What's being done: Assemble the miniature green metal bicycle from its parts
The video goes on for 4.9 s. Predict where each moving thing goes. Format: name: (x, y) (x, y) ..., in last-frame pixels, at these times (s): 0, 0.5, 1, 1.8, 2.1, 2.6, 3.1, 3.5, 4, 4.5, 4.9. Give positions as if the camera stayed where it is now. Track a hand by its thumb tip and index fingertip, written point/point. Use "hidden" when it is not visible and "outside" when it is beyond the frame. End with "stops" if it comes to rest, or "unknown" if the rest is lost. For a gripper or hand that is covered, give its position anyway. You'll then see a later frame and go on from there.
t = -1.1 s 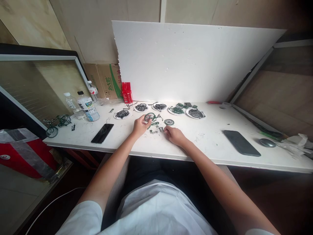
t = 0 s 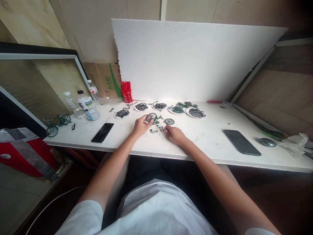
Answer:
miniature green bicycle frame with wheel: (154, 119) (155, 119) (154, 119) (154, 120) (154, 119) (155, 119) (153, 119) (151, 119) (148, 117) (151, 117) (162, 126)
left hand: (153, 120)/(152, 119) (152, 120)/(152, 118) (152, 120)/(152, 117) (152, 120)/(152, 117) (152, 120)/(152, 117) (152, 121)/(153, 117) (151, 120)/(151, 115) (149, 118)/(148, 114) (146, 113)/(144, 111) (148, 111)/(148, 112) (160, 121)/(161, 120)
right hand: (168, 131)/(165, 132) (168, 131)/(165, 132) (168, 132)/(165, 131) (168, 132)/(165, 132) (168, 132)/(165, 132) (167, 131)/(165, 131) (168, 131)/(165, 132) (168, 131)/(166, 131) (170, 129)/(170, 128) (171, 126)/(172, 126) (171, 121)/(172, 123)

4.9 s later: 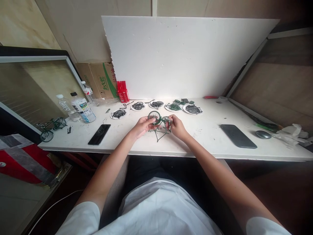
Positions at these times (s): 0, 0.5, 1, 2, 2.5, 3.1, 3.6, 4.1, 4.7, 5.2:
left hand: (156, 119)/(158, 119) (161, 124)/(164, 124) (157, 120)/(159, 120) (158, 118)/(158, 118) (164, 121)/(163, 117) (166, 122)/(164, 117) (166, 123)/(163, 118) (166, 122)/(161, 117) (163, 122)/(160, 117) (161, 124)/(159, 119)
right hand: (168, 119)/(169, 121) (169, 127)/(168, 122) (167, 123)/(166, 120) (173, 112)/(174, 114) (164, 120)/(164, 120) (164, 120)/(164, 119) (166, 119)/(165, 120) (166, 120)/(165, 120) (163, 121)/(162, 119) (163, 122)/(162, 121)

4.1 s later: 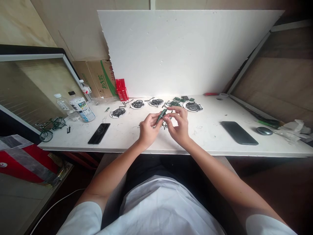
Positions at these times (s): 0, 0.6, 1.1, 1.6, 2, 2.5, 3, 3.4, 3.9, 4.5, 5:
left hand: (165, 120)/(161, 115) (163, 120)/(160, 115) (161, 122)/(159, 117) (159, 124)/(156, 122) stops
right hand: (165, 117)/(165, 118) (163, 119)/(162, 117) (163, 120)/(161, 119) (161, 124)/(160, 122) (161, 123)/(163, 125) (162, 122)/(163, 125) (162, 122)/(163, 125) (161, 123)/(162, 125) (161, 122)/(163, 125) (163, 122)/(163, 125) (160, 123)/(161, 124)

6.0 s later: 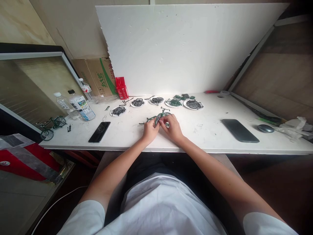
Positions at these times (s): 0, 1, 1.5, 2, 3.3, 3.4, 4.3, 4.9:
right hand: (161, 121)/(161, 122) (161, 122)/(160, 122) (161, 122)/(160, 122) (161, 122)/(160, 121) (166, 115)/(164, 114) (166, 116)/(164, 115) (166, 118)/(164, 118) (165, 118)/(164, 118)

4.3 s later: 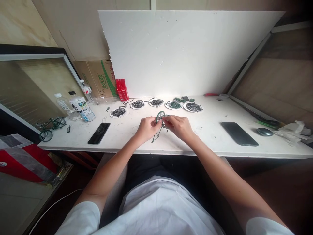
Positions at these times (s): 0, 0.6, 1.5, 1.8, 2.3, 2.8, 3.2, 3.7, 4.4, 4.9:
left hand: (163, 121)/(160, 126) (163, 121)/(162, 124) (160, 122)/(159, 113) (159, 122)/(158, 114) (159, 122)/(159, 115) (159, 122)/(159, 116) (160, 122)/(159, 115) (159, 122)/(159, 115) (160, 122)/(160, 125) (160, 121)/(160, 119)

